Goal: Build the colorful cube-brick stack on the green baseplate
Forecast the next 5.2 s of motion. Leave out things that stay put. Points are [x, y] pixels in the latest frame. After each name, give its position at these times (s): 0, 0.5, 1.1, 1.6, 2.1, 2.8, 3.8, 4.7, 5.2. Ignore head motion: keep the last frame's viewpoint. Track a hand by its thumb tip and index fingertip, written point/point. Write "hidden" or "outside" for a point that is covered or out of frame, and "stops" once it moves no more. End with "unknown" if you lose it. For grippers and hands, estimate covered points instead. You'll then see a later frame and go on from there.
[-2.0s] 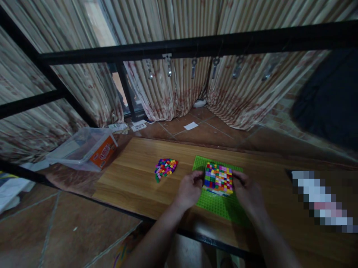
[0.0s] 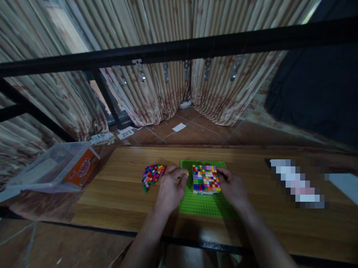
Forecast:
small green cube brick: [186, 175] [201, 172] hidden hidden hidden hidden hidden hidden hidden
small dark cube brick: hidden hidden hidden hidden hidden hidden [189, 173] [202, 176] hidden
left hand: [185, 176]/[190, 175] [200, 175]/[205, 174] [199, 177]/[203, 174] [197, 180]/[204, 174] [197, 181]/[204, 174] [162, 173]/[165, 172] [188, 174]/[190, 172] [201, 177]/[205, 177] [202, 181]/[205, 180]
right hand: [218, 174]/[211, 170] [218, 174]/[210, 170] [218, 175]/[210, 170] [218, 174]/[210, 170] [219, 169]/[213, 169] [213, 171]/[212, 168] stops

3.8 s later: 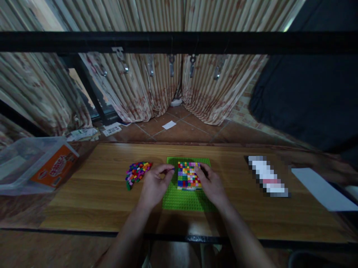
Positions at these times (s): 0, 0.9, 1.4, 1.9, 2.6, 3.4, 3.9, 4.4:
small dark cube brick: [173, 170] [186, 173] hidden hidden hidden hidden hidden hidden
left hand: [173, 171]/[175, 169] [185, 174]/[189, 174] [186, 177]/[189, 177] [187, 178]/[190, 178] [185, 171]/[182, 169] [185, 169]/[180, 162] [147, 169]/[150, 164] [149, 168]/[152, 167]

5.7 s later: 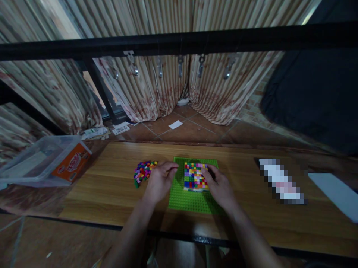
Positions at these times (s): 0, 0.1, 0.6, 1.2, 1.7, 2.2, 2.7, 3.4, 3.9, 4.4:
small red cube brick: [177, 167] [183, 168] [190, 172] hidden hidden hidden hidden hidden hidden hidden
left hand: [175, 169]/[180, 169] [180, 172]/[186, 172] [190, 175]/[194, 177] [188, 174]/[192, 166] [188, 175]/[192, 172] [189, 173]/[190, 174] [189, 177]/[193, 174] [183, 177]/[189, 171] [158, 164]/[158, 162] [165, 163]/[167, 163]

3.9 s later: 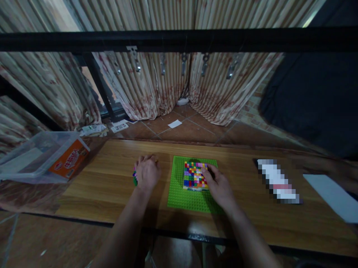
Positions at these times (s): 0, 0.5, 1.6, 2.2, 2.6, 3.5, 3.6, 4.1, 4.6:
left hand: [157, 162]/[157, 160] [165, 161]/[167, 161] [187, 173]/[189, 171] [188, 174]/[191, 171] [188, 173]/[190, 171] [187, 173]/[190, 175] [187, 174]/[190, 175] [188, 176]/[190, 178] [161, 168]/[165, 166]

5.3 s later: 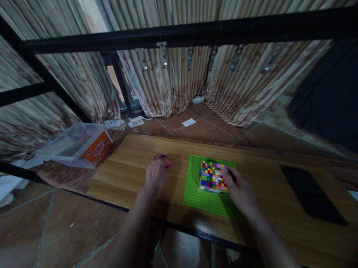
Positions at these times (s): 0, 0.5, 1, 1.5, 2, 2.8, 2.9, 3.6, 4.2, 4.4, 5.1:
left hand: [167, 167]/[171, 166] [177, 164]/[180, 164] [200, 171]/[205, 170] [204, 171]/[204, 169] [209, 171]/[202, 167] [171, 160]/[172, 158] [168, 162]/[170, 161] [169, 166]/[174, 167] [169, 165]/[172, 166] [168, 166]/[172, 167] [185, 165]/[187, 163]

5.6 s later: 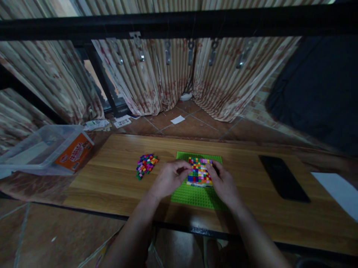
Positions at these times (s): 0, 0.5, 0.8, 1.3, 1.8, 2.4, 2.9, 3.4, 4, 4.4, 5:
left hand: [191, 171]/[193, 173] [193, 169]/[196, 171] [191, 171]/[195, 172] [194, 171]/[197, 172] [194, 169]/[197, 174] [197, 169]/[200, 174] [195, 171]/[197, 169] [194, 168]/[191, 165] [194, 168]/[191, 166] [156, 162]/[159, 157] [157, 160]/[159, 160]

